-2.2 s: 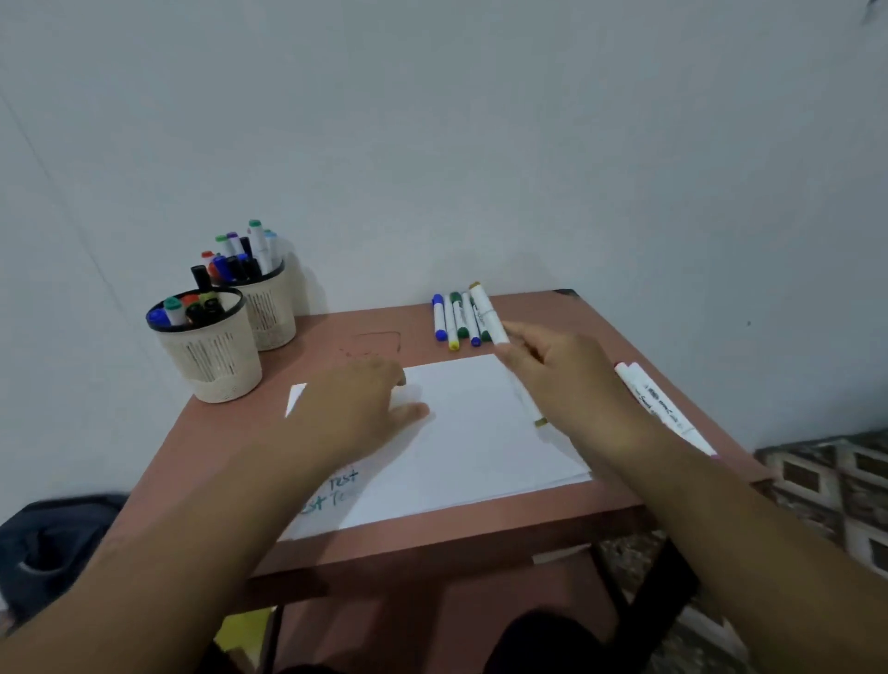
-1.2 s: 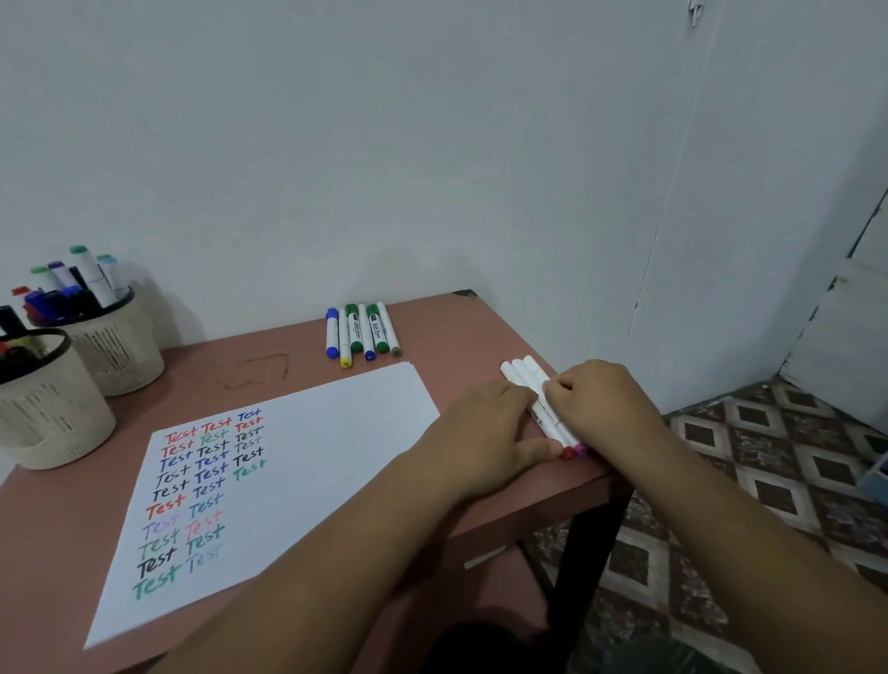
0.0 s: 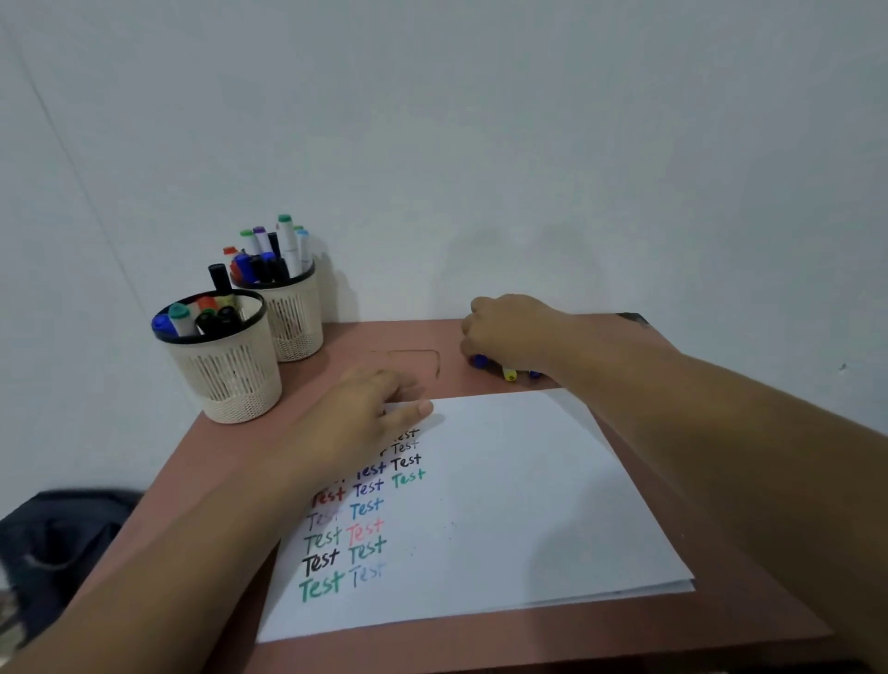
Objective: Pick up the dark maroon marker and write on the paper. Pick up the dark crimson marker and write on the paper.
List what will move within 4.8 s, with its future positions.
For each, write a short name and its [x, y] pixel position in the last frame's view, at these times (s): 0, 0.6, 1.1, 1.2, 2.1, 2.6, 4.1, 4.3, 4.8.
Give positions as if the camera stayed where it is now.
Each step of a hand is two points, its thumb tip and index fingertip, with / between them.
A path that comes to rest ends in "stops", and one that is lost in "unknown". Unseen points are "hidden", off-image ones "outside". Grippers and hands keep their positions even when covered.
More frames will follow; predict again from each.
blue-capped whiteboard marker: [477, 352] [426, 360] [423, 398] [413, 409] [436, 434] [434, 434] [449, 430] [448, 430] [454, 426]
left hand: [428, 401]/[421, 382] [426, 389]/[430, 372] [401, 434]/[423, 397] [396, 446]/[416, 421] [358, 452]/[358, 444] stops
right hand: [502, 346]/[481, 351] [451, 366]/[443, 349] [434, 390]/[422, 386] [428, 397]/[413, 395] [390, 464]/[409, 444] [387, 464]/[405, 445] [405, 453]/[421, 442] [406, 457]/[422, 447] [416, 449]/[428, 440]

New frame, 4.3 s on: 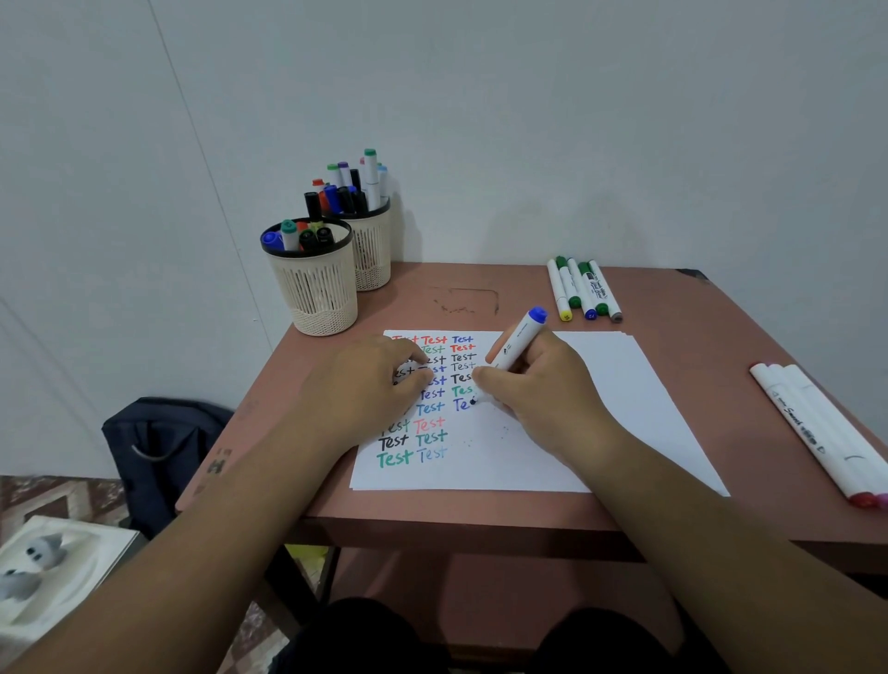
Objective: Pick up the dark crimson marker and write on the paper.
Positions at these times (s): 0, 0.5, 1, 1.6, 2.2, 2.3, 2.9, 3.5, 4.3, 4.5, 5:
blue-capped whiteboard marker: [513, 347] [519, 345] [516, 347] [501, 353] [476, 363] [476, 363] [491, 349] [476, 333] [348, 151] [337, 195] [335, 231]
left hand: [430, 362]/[427, 354] [430, 362]/[427, 353] [430, 364]/[428, 353] [413, 373]/[429, 308] [421, 375]/[446, 319] [422, 375]/[443, 320] [436, 366]/[423, 309] [417, 358]/[416, 325] [404, 341]/[403, 326] [415, 347]/[414, 317] [454, 359]/[437, 320]
right hand: [474, 368]/[489, 360] [484, 362]/[494, 356] [482, 368]/[491, 360] [482, 360]/[484, 345] [467, 372]/[464, 355] [467, 373]/[464, 356] [478, 356]/[486, 338] [514, 328]/[487, 324] [348, 159]/[366, 85] [339, 201]/[334, 153] [487, 295]/[462, 286]

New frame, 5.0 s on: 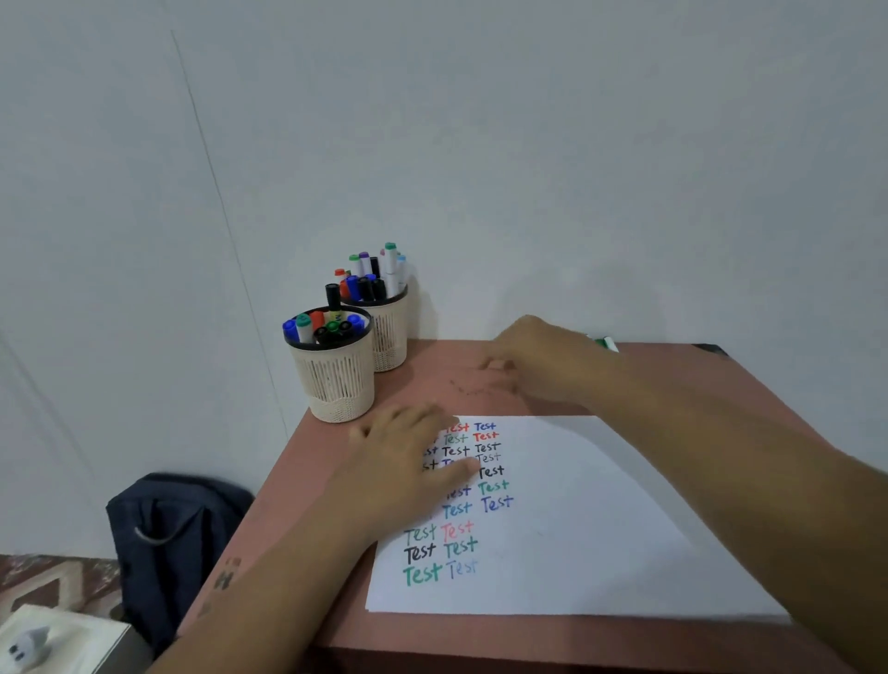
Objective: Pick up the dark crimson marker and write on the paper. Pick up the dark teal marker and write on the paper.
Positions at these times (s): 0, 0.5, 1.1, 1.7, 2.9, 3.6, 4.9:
white marker with yellow ends: [572, 365] [571, 366] [476, 376] [467, 410] [505, 398] [565, 454] [566, 454]
left hand: [474, 454]/[455, 408] [469, 443]/[450, 401] [452, 433]/[440, 380] [438, 421]/[426, 422] [445, 426]/[457, 415] [459, 444]/[449, 436] [458, 446]/[446, 440]
right hand: [504, 379]/[478, 370] [611, 392]/[598, 408] [521, 360]/[514, 347] [489, 415]/[498, 413] [485, 413]/[489, 415] [505, 494]/[524, 493] [509, 485]/[529, 489]

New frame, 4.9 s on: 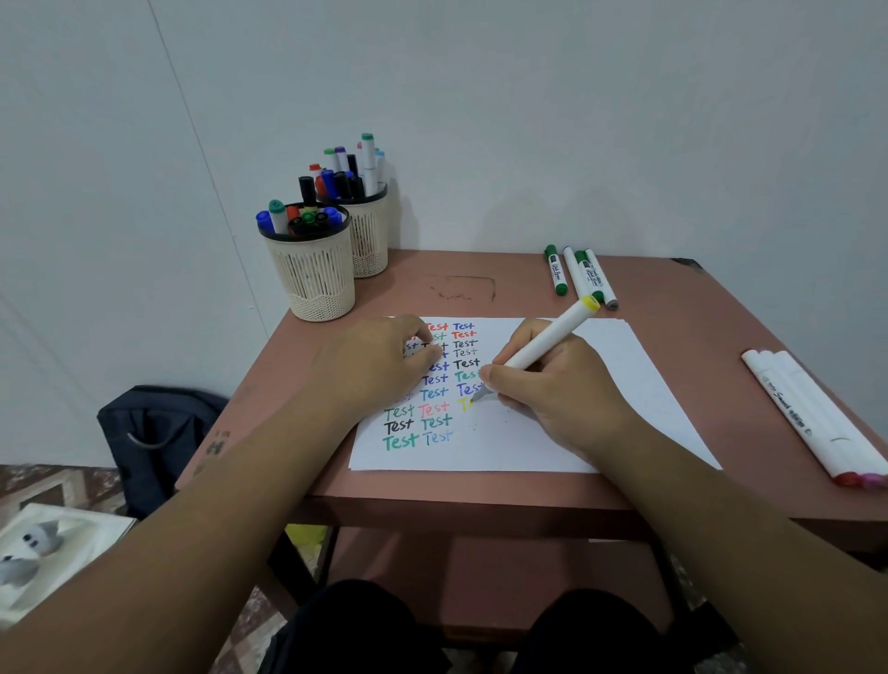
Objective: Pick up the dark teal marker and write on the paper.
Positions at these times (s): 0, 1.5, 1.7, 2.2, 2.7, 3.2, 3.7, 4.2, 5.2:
white marker with yellow ends: [538, 347] [548, 343] [548, 342] [561, 334] [534, 337] [516, 347] [494, 326] [508, 335] [350, 151]
left hand: [436, 340]/[425, 337] [437, 339]/[427, 337] [438, 340]/[427, 339] [405, 334]/[432, 309] [431, 355]/[451, 295] [426, 359]/[468, 311] [447, 344]/[455, 320] [464, 374]/[442, 298] [431, 331]/[419, 321]
right hand: [482, 368]/[500, 371] [498, 366]/[515, 370] [498, 366]/[515, 370] [499, 347]/[518, 352] [500, 344]/[509, 328] [484, 358]/[489, 337] [497, 346]/[516, 302] [502, 347]/[506, 320] [349, 149]/[351, 78]

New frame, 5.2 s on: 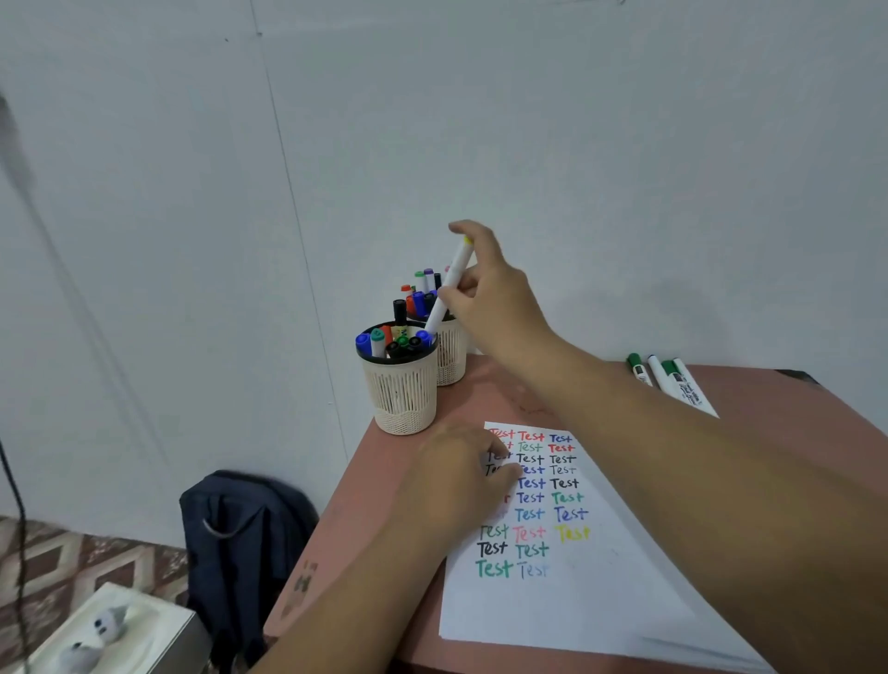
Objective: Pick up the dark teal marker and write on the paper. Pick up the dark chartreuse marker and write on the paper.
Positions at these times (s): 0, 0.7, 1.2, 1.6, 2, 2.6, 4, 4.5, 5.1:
white marker with yellow ends: [448, 288] [434, 324] stops
green-capped whiteboard marker: [641, 372] [641, 372] [583, 388] [528, 402] [534, 410] [631, 461] [624, 498] [626, 511] [631, 505]
left hand: [518, 456]/[504, 442] [531, 456]/[511, 451] [524, 447]/[508, 434] [520, 439]/[517, 395] [516, 434]/[511, 438] [530, 459]/[531, 456] [520, 460]/[484, 440] stops
right hand: [445, 283]/[451, 225] [624, 388]/[599, 389] [639, 394]/[623, 398] [550, 389]/[547, 379] [532, 405]/[528, 389] [584, 470]/[618, 444] [580, 513]/[594, 498] [582, 529]/[596, 516] [582, 517]/[597, 504]

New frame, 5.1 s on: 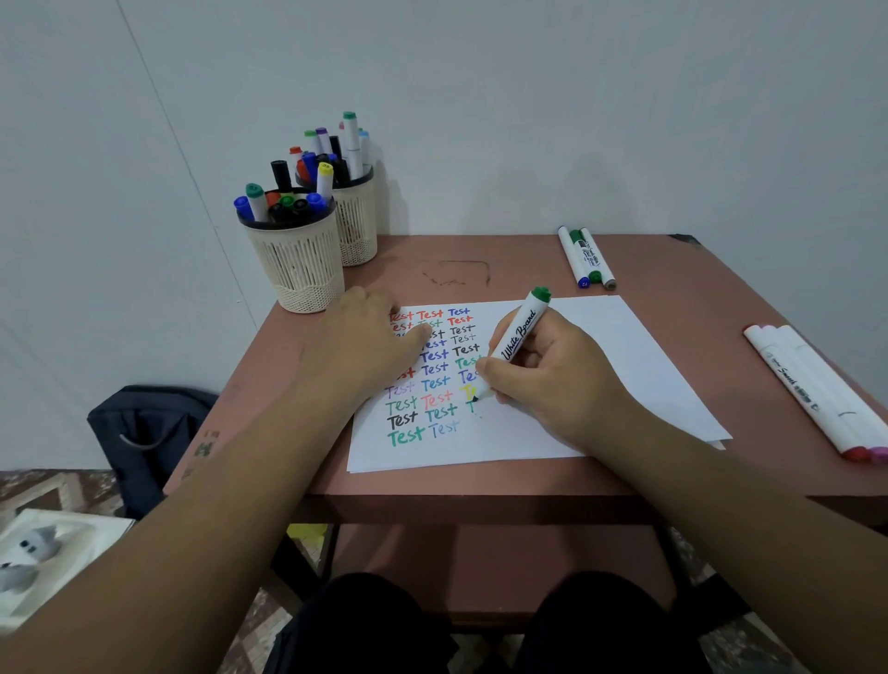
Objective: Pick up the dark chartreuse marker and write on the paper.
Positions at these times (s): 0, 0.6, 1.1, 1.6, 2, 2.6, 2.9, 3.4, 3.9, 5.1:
green-capped whiteboard marker: [515, 335] [517, 338] [521, 335] [523, 336] [526, 334] [539, 319] [526, 323] [495, 338] [493, 345] [481, 228]
left hand: [428, 322]/[396, 308] [427, 322]/[397, 308] [428, 322]/[397, 310] [429, 321]/[399, 306] [429, 321]/[399, 306] [420, 323]/[413, 285] [425, 338]/[437, 273] [450, 352]/[465, 288] [438, 356]/[469, 300] [439, 330]/[420, 299]
right hand: [479, 360]/[491, 346] [476, 365]/[490, 350] [484, 359]/[497, 348] [490, 360]/[501, 350] [494, 363]/[505, 353] [493, 338]/[511, 326] [504, 337]/[506, 316] [493, 344]/[482, 325] [488, 347]/[472, 325] [489, 256]/[441, 165]

